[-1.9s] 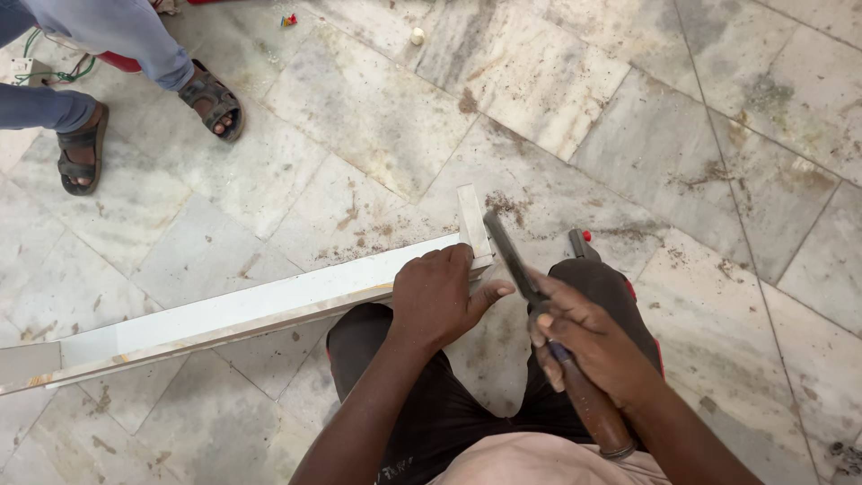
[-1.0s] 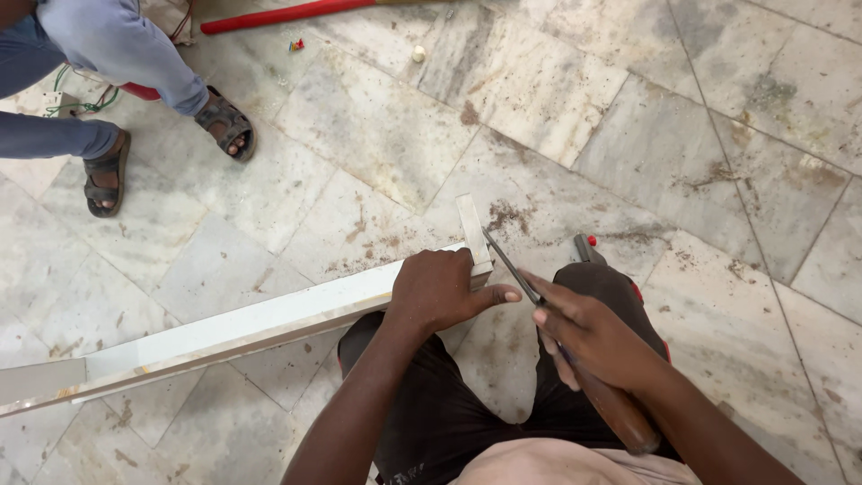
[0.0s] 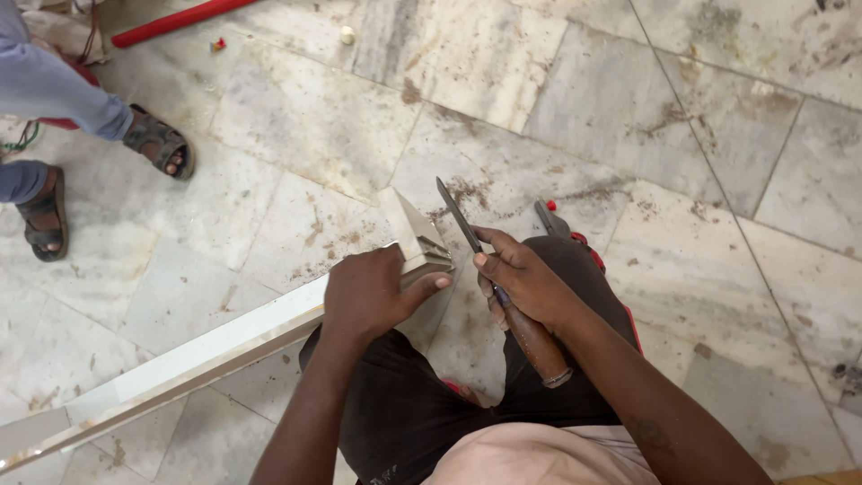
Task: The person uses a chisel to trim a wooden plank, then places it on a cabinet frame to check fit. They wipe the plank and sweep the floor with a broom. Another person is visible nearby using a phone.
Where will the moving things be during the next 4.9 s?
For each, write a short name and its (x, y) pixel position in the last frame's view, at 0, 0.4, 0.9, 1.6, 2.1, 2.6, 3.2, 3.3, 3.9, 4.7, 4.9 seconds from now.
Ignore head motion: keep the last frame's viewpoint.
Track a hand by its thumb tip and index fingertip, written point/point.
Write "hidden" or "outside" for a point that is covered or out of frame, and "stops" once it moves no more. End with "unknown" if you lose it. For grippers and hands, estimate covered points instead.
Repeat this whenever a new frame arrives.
chisel with wooden handle: (496, 283) (474, 290) (471, 283) (462, 269) (459, 261) (459, 260) (538, 274) (539, 270) (553, 269) (470, 293) (464, 291)
left hand: (452, 282)/(393, 289) (449, 276)/(390, 290) (451, 277)/(390, 290) (452, 279)/(391, 291) (453, 281)/(391, 294) (451, 281)/(391, 291) (442, 275)/(393, 281) (438, 268)/(394, 276) (431, 268)/(395, 275) (442, 297)/(400, 270) (437, 283)/(397, 273)
right hand: (478, 254)/(469, 233) (461, 269)/(443, 240) (456, 258)/(442, 236) (447, 244)/(435, 224) (446, 239)/(434, 233) (444, 245)/(439, 246) (520, 243)/(514, 253) (524, 243)/(525, 256) (554, 235)/(532, 245) (461, 300)/(462, 292) (453, 296)/(459, 291)

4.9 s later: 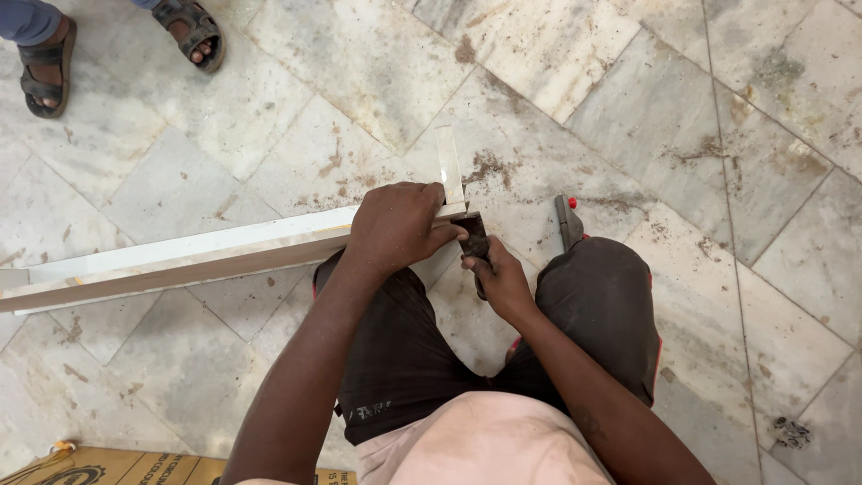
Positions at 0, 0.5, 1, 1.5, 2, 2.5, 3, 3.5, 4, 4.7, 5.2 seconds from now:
chisel with wooden handle: (477, 256) (475, 247) (472, 242) (471, 237) (470, 234) (470, 237) (470, 235) (472, 254) (476, 257) (518, 265) (504, 303)
laminated wooden panel with white sides: (222, 253) (216, 255) (212, 268) (198, 271) (189, 275) (187, 281) (185, 276) (186, 275) (193, 274) (204, 267) (211, 262)
left hand: (464, 237)/(427, 216) (454, 234)/(428, 213) (455, 231)/(432, 207) (452, 230)/(434, 206) (460, 238)/(433, 216) (461, 237)/(431, 214) (462, 235)/(431, 212) (474, 208)/(431, 221) (458, 193)/(441, 207) (461, 210)/(431, 214) (462, 208)/(429, 218)
right hand: (465, 258)/(471, 255) (464, 251)/(468, 246) (465, 240)/(468, 225) (465, 240)/(465, 231) (469, 239)/(467, 220) (468, 238)/(464, 219) (468, 237)/(463, 220) (463, 256)/(467, 239) (468, 257)/(471, 246) (512, 238)/(506, 218) (483, 279)/(486, 242)

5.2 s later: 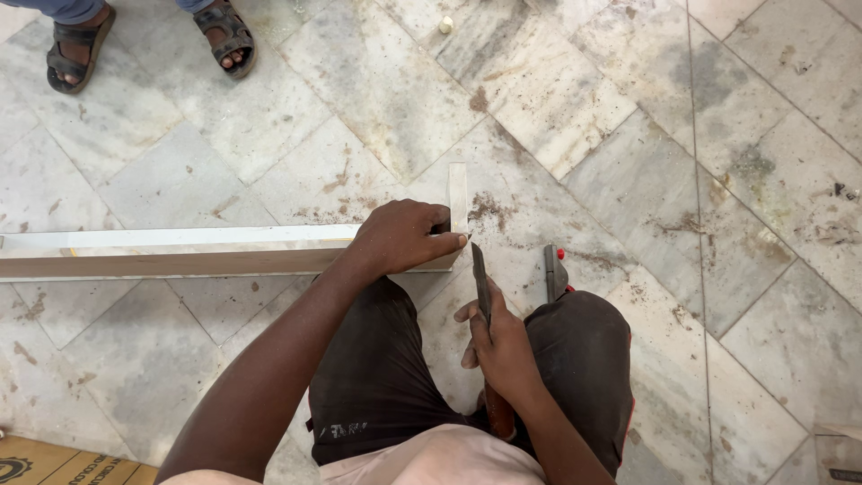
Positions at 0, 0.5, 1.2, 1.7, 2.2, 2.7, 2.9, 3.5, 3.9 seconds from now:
left hand: (463, 239)/(430, 244) (462, 240)/(434, 242) (463, 240)/(437, 240) (463, 242)/(440, 239) (464, 242)/(440, 238) (462, 241)/(439, 240) (460, 240)/(439, 240) (464, 258)/(433, 237) (459, 252)/(461, 238)
right hand: (473, 310)/(480, 276) (466, 308)/(472, 271) (466, 307)/(477, 269) (465, 306)/(474, 270) (472, 314)/(470, 271) (472, 311)/(472, 273) (473, 313)/(473, 271) (492, 296)/(495, 268) (491, 295)/(493, 269)

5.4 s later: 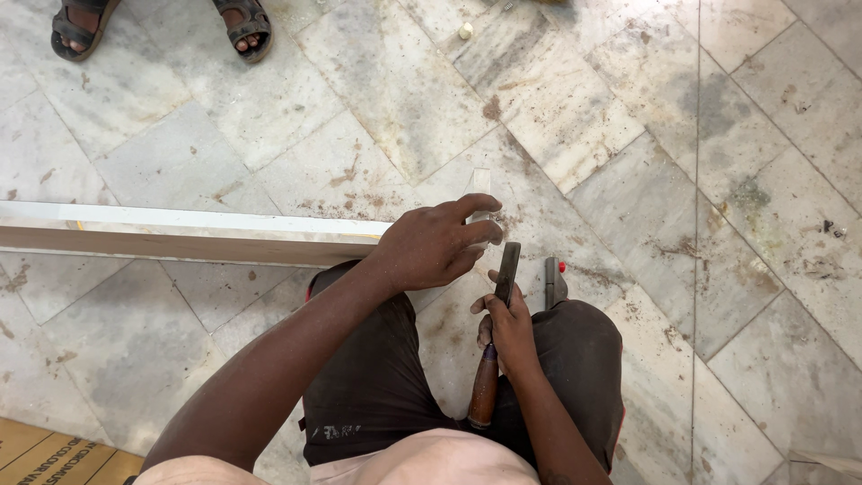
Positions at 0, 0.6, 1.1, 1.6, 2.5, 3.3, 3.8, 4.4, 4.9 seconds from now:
chisel with wooden handle: (496, 333) (492, 330) (497, 329) (504, 321) (503, 325) (497, 328) (500, 330) (502, 328) (557, 315)
laminated wooden panel with white sides: (226, 240) (197, 240) (146, 241) (182, 237) (206, 237) (218, 237) (213, 238) (179, 238) (167, 239)
left hand: (479, 252)/(493, 239) (484, 249)/(490, 242) (476, 258)/(492, 207) (320, 245)/(299, 230) (95, 230)/(94, 229) (269, 280)/(224, 237) (349, 286)/(316, 240) (348, 294)/(326, 252) (270, 265)/(233, 236)
right hand: (492, 297)/(491, 273) (486, 295)/(486, 272) (488, 299)/(493, 278) (493, 295)/(496, 277) (490, 296)/(497, 278) (488, 294)/(494, 278) (492, 296)/(496, 279) (491, 295)/(495, 279) (591, 277)/(576, 256)

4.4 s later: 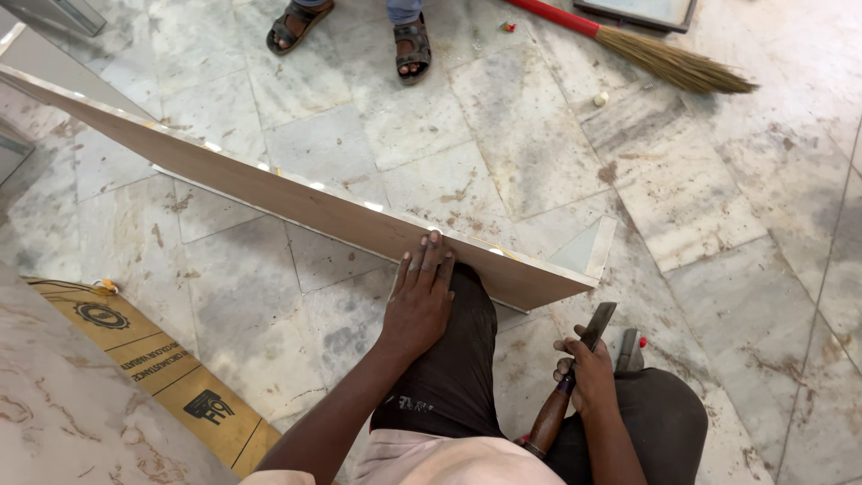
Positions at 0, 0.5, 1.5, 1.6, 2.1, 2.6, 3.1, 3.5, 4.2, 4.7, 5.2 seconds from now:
chisel with wooden handle: (571, 377) (641, 378) (562, 296) (556, 292) (538, 278) (503, 289) (614, 374) (756, 476) (683, 368) (513, 370) (506, 341)
metal hand plane with red parts: (630, 352) (630, 352) (630, 352) (630, 352) (630, 352) (630, 352) (630, 352) (630, 352) (630, 352) (630, 352) (669, 340)
left hand: (451, 293)/(447, 251) (406, 246)/(387, 213) (395, 232)/(380, 198) (395, 232)/(380, 198) (395, 232)/(380, 198) (393, 231)/(380, 197) (416, 222)/(398, 208) (450, 252)/(442, 230) (686, 397)/(691, 392) (536, 365)/(529, 376) (534, 325)/(550, 315)
right hand: (570, 341)/(576, 329) (689, 351)/(675, 328) (509, 290)/(498, 254) (503, 288)/(492, 253) (482, 274)/(471, 240) (450, 299)/(433, 263) (598, 372)/(614, 339) (788, 445)/(763, 434) (762, 369)/(741, 358) (620, 379)/(638, 371) (669, 350)/(664, 336)

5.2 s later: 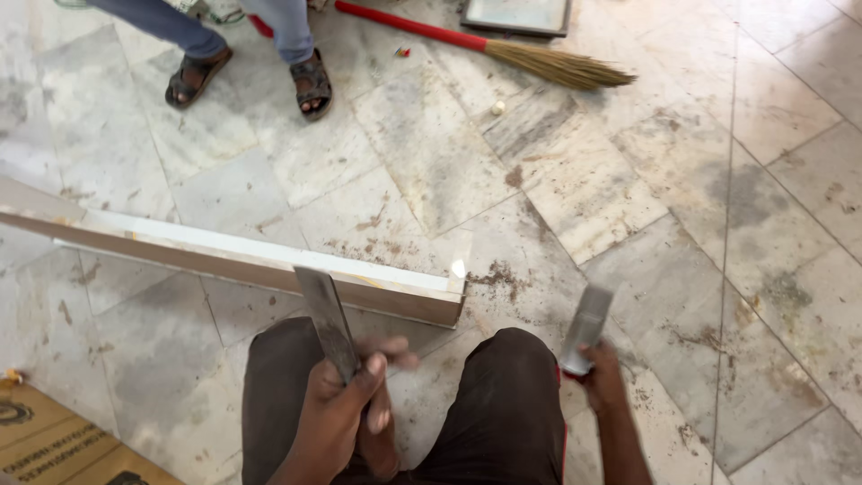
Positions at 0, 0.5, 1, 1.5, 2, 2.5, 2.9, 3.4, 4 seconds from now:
chisel with wooden handle: (353, 380) (366, 294) (261, 242) hidden hidden hidden hidden hidden hidden
metal hand plane with red parts: (585, 334) (587, 233) (515, 200) (323, 112) hidden hidden hidden hidden hidden
left hand: (379, 358)/(402, 343) (371, 271)/(401, 259) (281, 220)/(289, 233) unknown
right hand: (583, 345)/(581, 331) (601, 236)/(554, 247) unknown

